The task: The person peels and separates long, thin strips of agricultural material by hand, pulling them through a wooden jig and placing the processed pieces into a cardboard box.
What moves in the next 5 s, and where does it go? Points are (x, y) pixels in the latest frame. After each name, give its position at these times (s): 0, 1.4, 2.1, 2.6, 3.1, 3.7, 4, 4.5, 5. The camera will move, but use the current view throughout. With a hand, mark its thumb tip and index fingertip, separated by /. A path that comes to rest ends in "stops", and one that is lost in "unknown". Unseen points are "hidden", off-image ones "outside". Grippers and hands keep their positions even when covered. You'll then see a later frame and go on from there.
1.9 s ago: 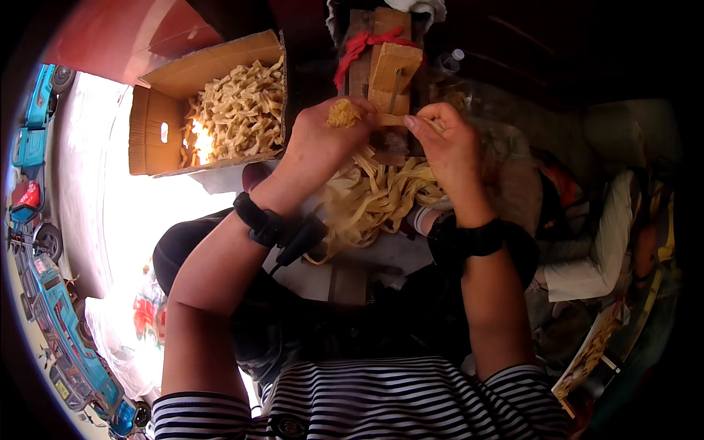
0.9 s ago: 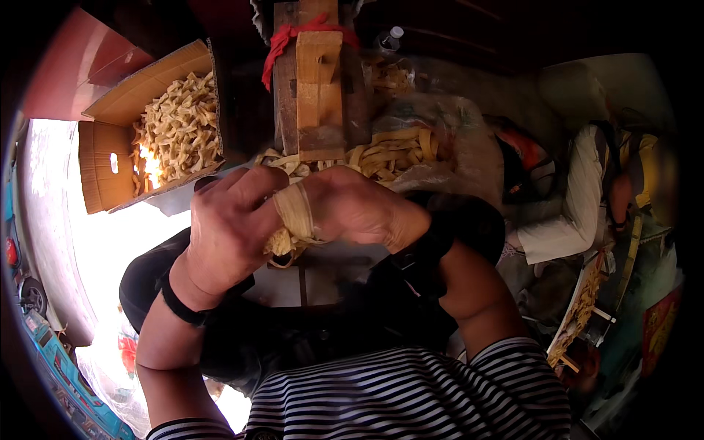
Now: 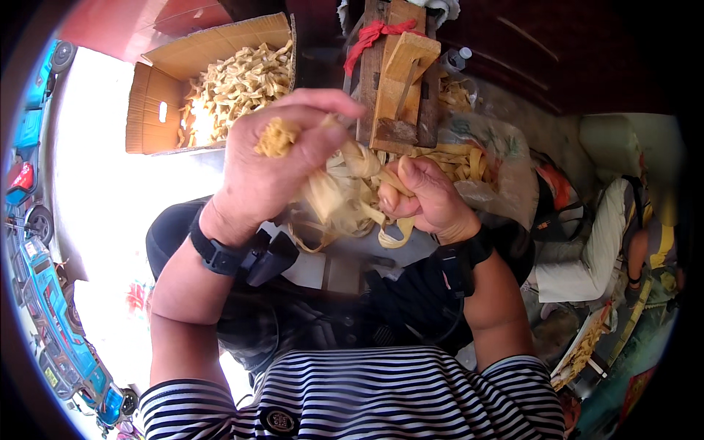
long pale yellow strip: (363, 163) (373, 164) (380, 198) (375, 159) (349, 154) (413, 108) (384, 207) (373, 201) (366, 163)
left hand: (345, 141)/(352, 142) (384, 154)/(389, 155) (371, 200)/(391, 185) (363, 179)/(362, 172) (375, 168)/(366, 153) (357, 95)/(353, 95) (392, 208)/(387, 211) (356, 207)/(368, 181) (359, 177)/(365, 170)
right hand: (399, 164)/(385, 200) (362, 175)/(381, 166) (378, 177)/(362, 178) (373, 171)/(376, 171) (389, 155)/(373, 179) (417, 112)/(434, 113) (375, 191)/(395, 184) (360, 193)/(353, 197) (370, 166)/(371, 178)

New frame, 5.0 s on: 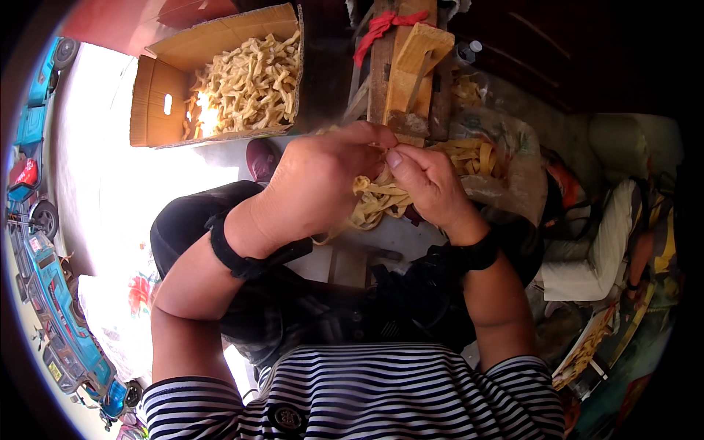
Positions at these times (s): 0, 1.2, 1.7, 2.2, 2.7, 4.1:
long pale yellow strip: (380, 156) (417, 155) (376, 205) (377, 160) (367, 151) (406, 212)
left hand: (373, 171)/(379, 164) (372, 84)/(374, 103) (402, 249)/(413, 205) (357, 169)/(378, 152) (337, 108)/(343, 120) (428, 246)/(421, 235)
right hand: (384, 160)/(384, 172) (383, 153)/(410, 143) (414, 140)/(410, 145) (397, 150)/(386, 153) (425, 151)/(407, 187) (417, 141)/(414, 139)

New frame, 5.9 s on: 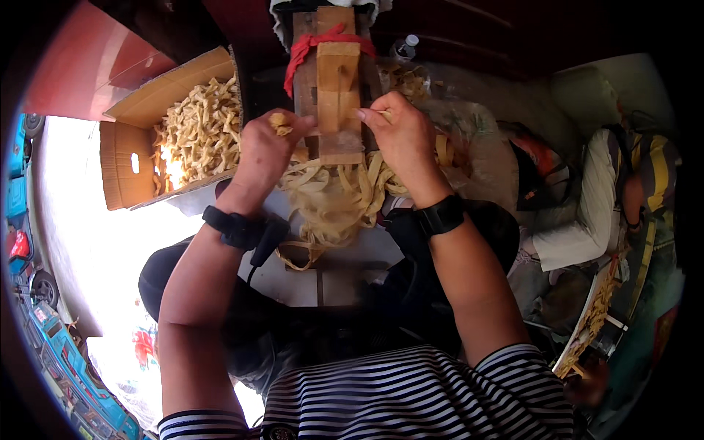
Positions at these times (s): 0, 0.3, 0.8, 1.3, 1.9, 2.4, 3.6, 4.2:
long pale yellow strip: (380, 114) (311, 186) (328, 195) (313, 181) (287, 178) (384, 192) (252, 240) (306, 201)
left hand: (306, 121)/(295, 128) (314, 152)/(319, 161) (315, 209)/(325, 178) (300, 207)/(307, 191) (306, 185)/(303, 167) (369, 231)/(368, 219) (251, 222)/(252, 198) (296, 207)/(314, 190)
right hand: (358, 113)/(373, 112) (319, 176)/(332, 170) (321, 193)/(318, 201) (319, 195)/(327, 191) (329, 180)/(339, 215) (388, 122)/(379, 145) (302, 179)/(317, 184) (320, 194)/(319, 187)

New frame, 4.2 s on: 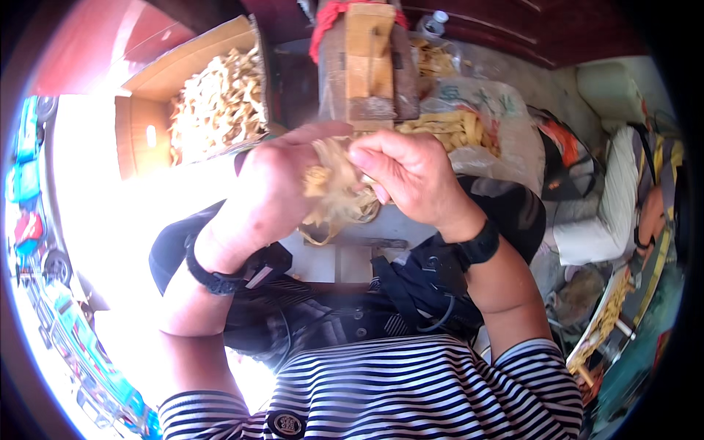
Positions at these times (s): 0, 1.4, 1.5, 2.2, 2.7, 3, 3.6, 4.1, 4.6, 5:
long pale yellow strip: (336, 170) (402, 77) (356, 99) hidden hidden hidden hidden hidden hidden hidden
long pale yellow strip: hidden hidden hidden hidden (294, 197) (468, 230) (480, 363) (344, 168) (329, 147) (359, 149)
left hand: (323, 177)/(344, 160) (349, 91)/(344, 91) (357, 98)/(355, 98) (253, 63)/(237, 32) (293, 106)/(299, 94) (349, 221)/(364, 187) (414, 336)/(430, 270) (273, 132)/(286, 103) (284, 133)/(288, 104) (334, 167)/(350, 142)
right hand: (352, 162)/(350, 156) (398, 76)/(406, 79) (380, 95)/(380, 90) (352, 152)/(350, 133) (290, 205)/(309, 204) unknown

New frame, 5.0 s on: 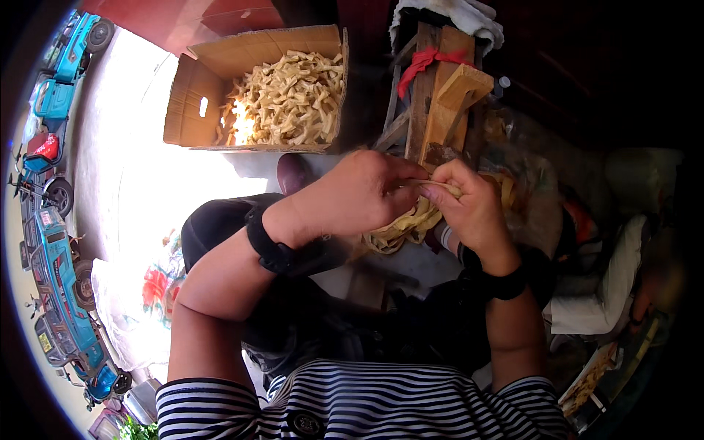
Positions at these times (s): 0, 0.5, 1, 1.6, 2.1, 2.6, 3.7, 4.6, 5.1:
long pale yellow strip: (433, 187) (431, 237) (420, 184) (429, 186) (451, 137) (419, 184) (418, 188) (451, 139) (450, 138)
left hand: (410, 196)/(428, 179) (423, 260)/(447, 230) (408, 191)/(415, 178) (419, 174)/(417, 159) (435, 134)/(433, 134) (431, 192)/(430, 205) (398, 204)/(412, 194) (433, 136)/(430, 137) (434, 129)/(424, 127)
right hand: (419, 192)/(430, 187) (433, 208)/(428, 216) (441, 186)/(430, 182) (452, 184)/(434, 219) (462, 141)/(471, 146) (443, 186)/(440, 174) (418, 200)/(421, 199) (464, 142)/(473, 145) (461, 134)/(472, 140)

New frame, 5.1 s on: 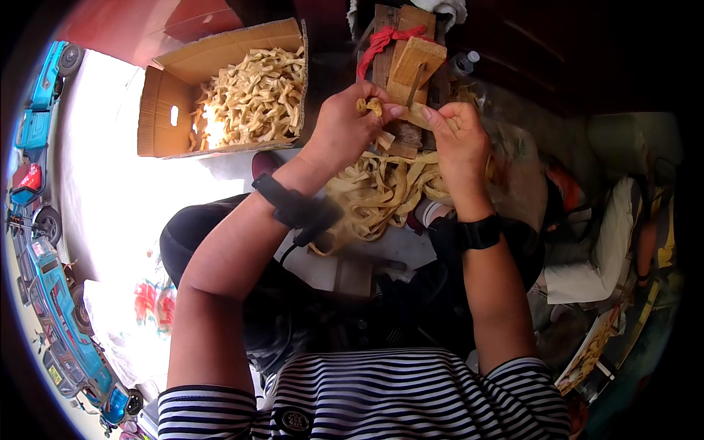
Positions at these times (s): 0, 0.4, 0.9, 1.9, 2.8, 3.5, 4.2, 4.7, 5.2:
long pale yellow strip: (411, 114) (412, 117) (419, 224) (384, 170) (421, 109) (431, 186) (391, 163) (385, 161) (408, 115)
left hand: (393, 107)/(383, 107) (375, 97)/(371, 109) (417, 263)/(425, 240) (375, 156)/(374, 149) (377, 96)/(364, 103) (398, 201)/(400, 185) (363, 189)/(379, 180) (378, 152)/(374, 147) (377, 106)/(374, 102)
right hand: (424, 109)/(436, 114) (419, 120)/(435, 119) (421, 171)/(415, 170) (414, 164)/(401, 196) (430, 109)/(441, 111) (430, 164)/(416, 159) (391, 169)/(388, 180) (411, 161)/(401, 195) (416, 114)/(430, 113)

